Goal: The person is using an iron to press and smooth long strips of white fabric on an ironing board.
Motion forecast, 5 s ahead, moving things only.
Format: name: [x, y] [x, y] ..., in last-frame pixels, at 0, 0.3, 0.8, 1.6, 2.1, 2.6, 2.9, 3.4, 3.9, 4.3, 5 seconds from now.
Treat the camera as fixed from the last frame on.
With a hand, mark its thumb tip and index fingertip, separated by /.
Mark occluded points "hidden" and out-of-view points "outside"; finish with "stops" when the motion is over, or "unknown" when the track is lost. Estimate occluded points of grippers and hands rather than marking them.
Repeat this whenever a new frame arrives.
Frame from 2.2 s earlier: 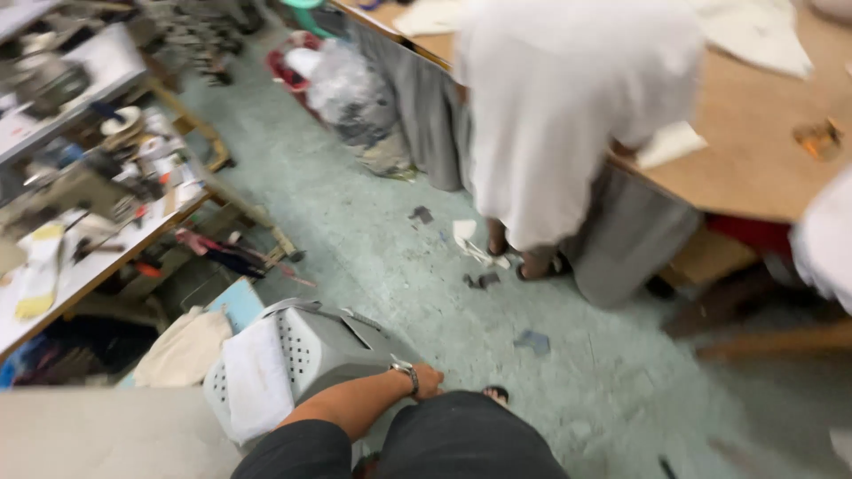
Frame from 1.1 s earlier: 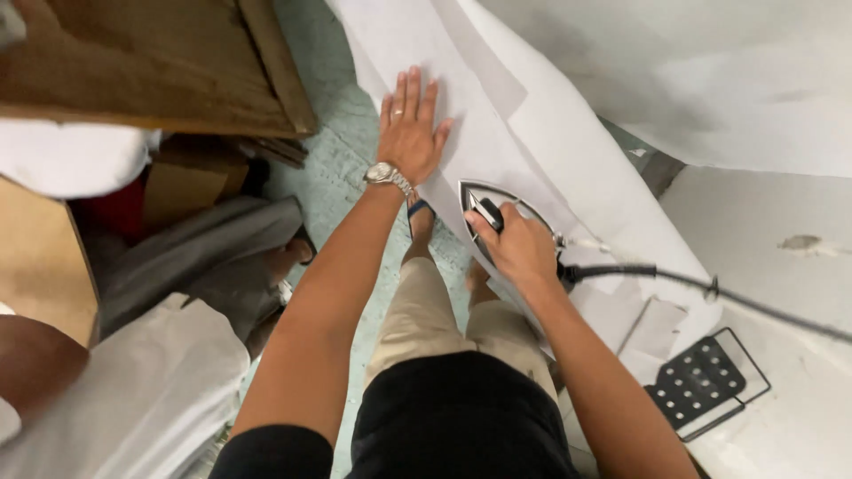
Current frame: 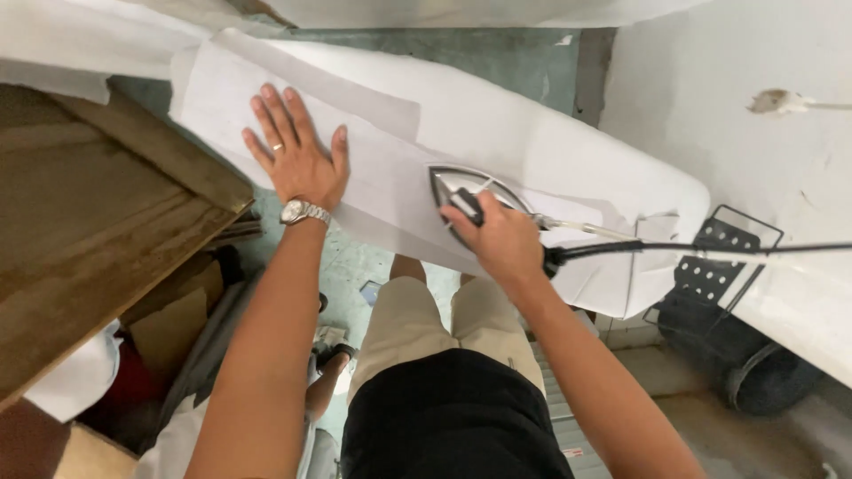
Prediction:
black and silver corded steam iron: [485, 213] [474, 198] [503, 235] [491, 246] [538, 240] [557, 216] [549, 213] [557, 219] [559, 219] [558, 217] [571, 224]
left hand: [341, 126]/[285, 89] [343, 124]/[286, 87] [393, 130]/[341, 91] [411, 133]/[362, 92] [408, 136]/[360, 93] [404, 132]/[356, 93] [405, 130]/[355, 95] [456, 176]/[451, 147] [461, 201]/[470, 181] [461, 203]/[472, 187] [444, 190]/[434, 153]
right hand: [444, 214]/[480, 211] [439, 200]/[476, 194] [464, 260]/[495, 233] [451, 281]/[484, 256] [497, 260]/[533, 249] [515, 232]/[544, 212] [511, 225]/[539, 209] [522, 223]/[550, 221] [522, 226]/[548, 224] [522, 227]/[551, 225] [537, 240]/[566, 227]

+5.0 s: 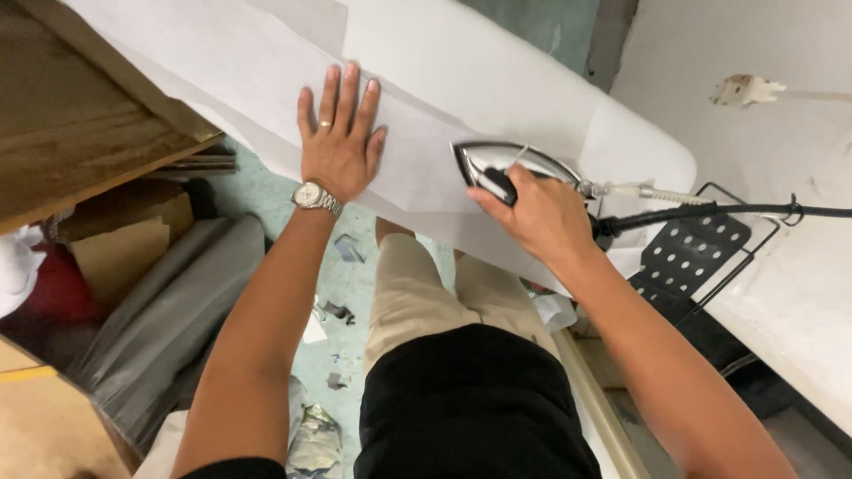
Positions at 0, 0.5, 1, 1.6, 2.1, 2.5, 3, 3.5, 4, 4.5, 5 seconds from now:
black and silver corded steam iron: [520, 185] [547, 193] [544, 216] [447, 198] [435, 205] [443, 214] [503, 182] [521, 176] [524, 178] [542, 175] [594, 201]
left hand: [384, 130]/[374, 82] [382, 128]/[372, 80] [398, 114]/[354, 68] [331, 66]/[279, 32] [335, 66]/[277, 24] [335, 66]/[279, 26] [330, 67]/[276, 28] [328, 68]/[271, 27] [329, 66]/[272, 24] [325, 65]/[265, 22] [324, 68]/[260, 23]
right hand: [477, 198]/[519, 189] [499, 209]/[538, 197] [494, 242]/[536, 226] [388, 237]/[433, 203] [383, 243]/[432, 219] [386, 252]/[434, 222] [460, 204]/[504, 192] [487, 188]/[532, 185] [490, 187]/[524, 198] [511, 177]/[543, 179] [590, 183]/[610, 179]

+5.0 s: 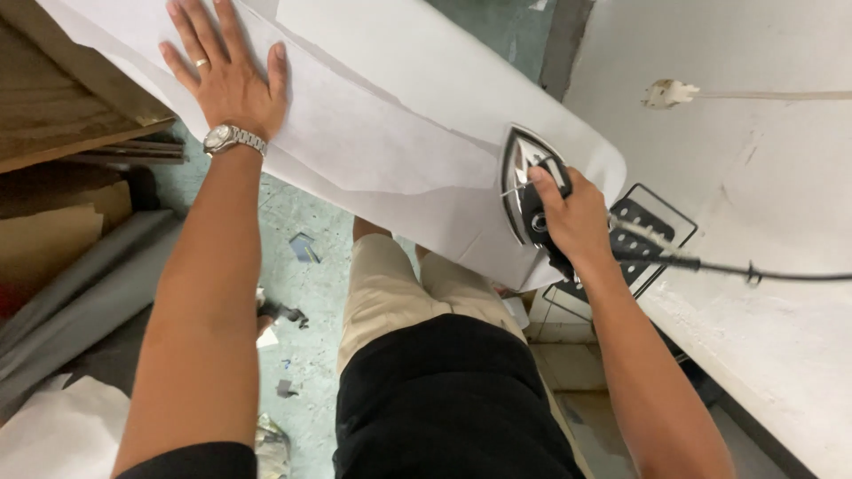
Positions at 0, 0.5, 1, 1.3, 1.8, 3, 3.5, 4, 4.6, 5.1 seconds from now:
black and silver corded steam iron: [538, 193] [508, 185] [513, 185] [527, 199] [588, 240] outside outside outside [161, 14] outside
left hand: [279, 44]/outside [422, 187]/[431, 139] [420, 179]/[429, 136] [420, 179]/[429, 135] [473, 222]/[497, 194] [214, 49]/outside [208, 44]/outside [199, 133]/[142, 96] [305, 330]/[285, 314] [374, 391]/[381, 380]
right hand: [533, 173]/[554, 175] [476, 181]/[505, 196] [476, 183]/[505, 197] [491, 195]/[518, 209] [595, 205]/[597, 233] outside outside outside outside outside

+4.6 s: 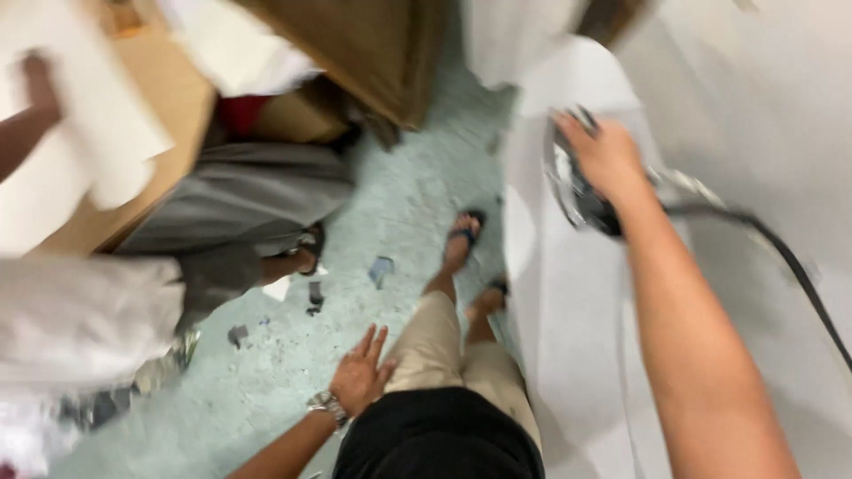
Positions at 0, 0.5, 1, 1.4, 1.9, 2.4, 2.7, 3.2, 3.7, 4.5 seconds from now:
black and silver corded steam iron: [583, 176] [602, 188] [589, 256] [578, 312] [567, 251] [571, 196] [573, 178] [583, 170] [612, 179] [635, 161]
left hand: [394, 358]/[384, 328] [366, 443]/[366, 435] outside outside/[363, 469] [343, 428]/[341, 420] [392, 311]/[392, 293] [481, 130]/[484, 129] [599, 69]/[591, 70] [607, 57]/[595, 65] [615, 62]/[598, 64]
right hand: [561, 115]/[571, 149] [591, 105]/[613, 165] [439, 363]/[468, 345] [573, 246]/[585, 286] [563, 188]/[574, 222] [553, 137]/[570, 169] [554, 126]/[574, 157] [552, 140]/[579, 171] [582, 149]/[613, 176] [600, 146]/[636, 170]

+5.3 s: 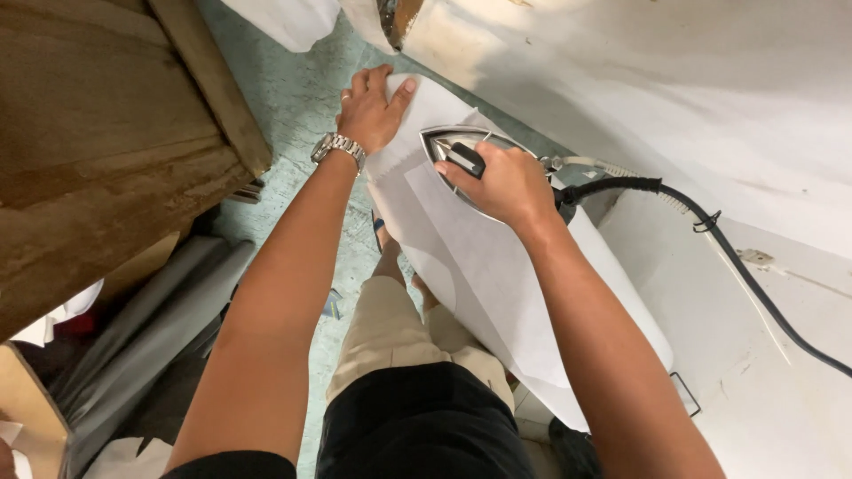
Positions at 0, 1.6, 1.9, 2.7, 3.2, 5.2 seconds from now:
black and silver corded steam iron: [482, 166] [466, 201] [458, 210] [475, 213] [500, 193] [469, 249]
right hand: [442, 166]/[481, 177] [424, 196]/[466, 199] [419, 204]/[461, 208] [436, 205]/[474, 197] [484, 161]/[515, 189] [449, 243]/[481, 242]

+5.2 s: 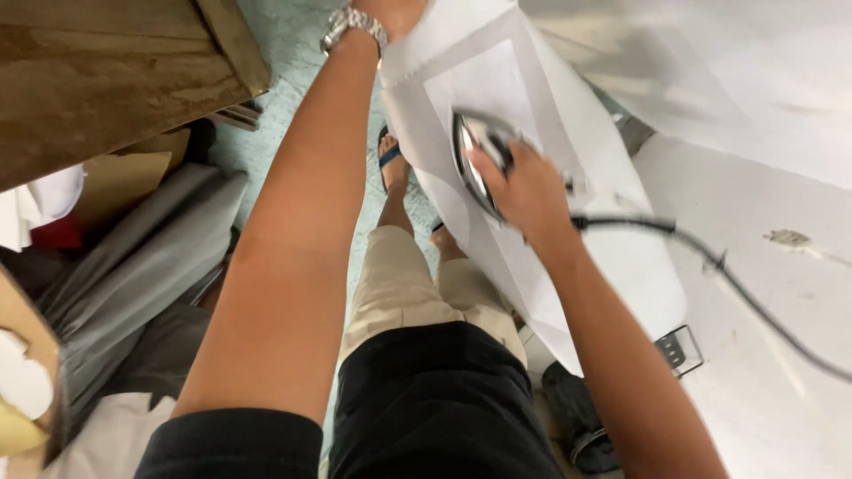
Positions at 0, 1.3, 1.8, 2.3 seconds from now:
black and silver corded steam iron: [491, 162] [520, 174] [526, 226] [545, 151]
right hand: [469, 151]/[504, 158] [500, 160]/[526, 182] [494, 227]/[524, 233] [530, 126]/[559, 165]

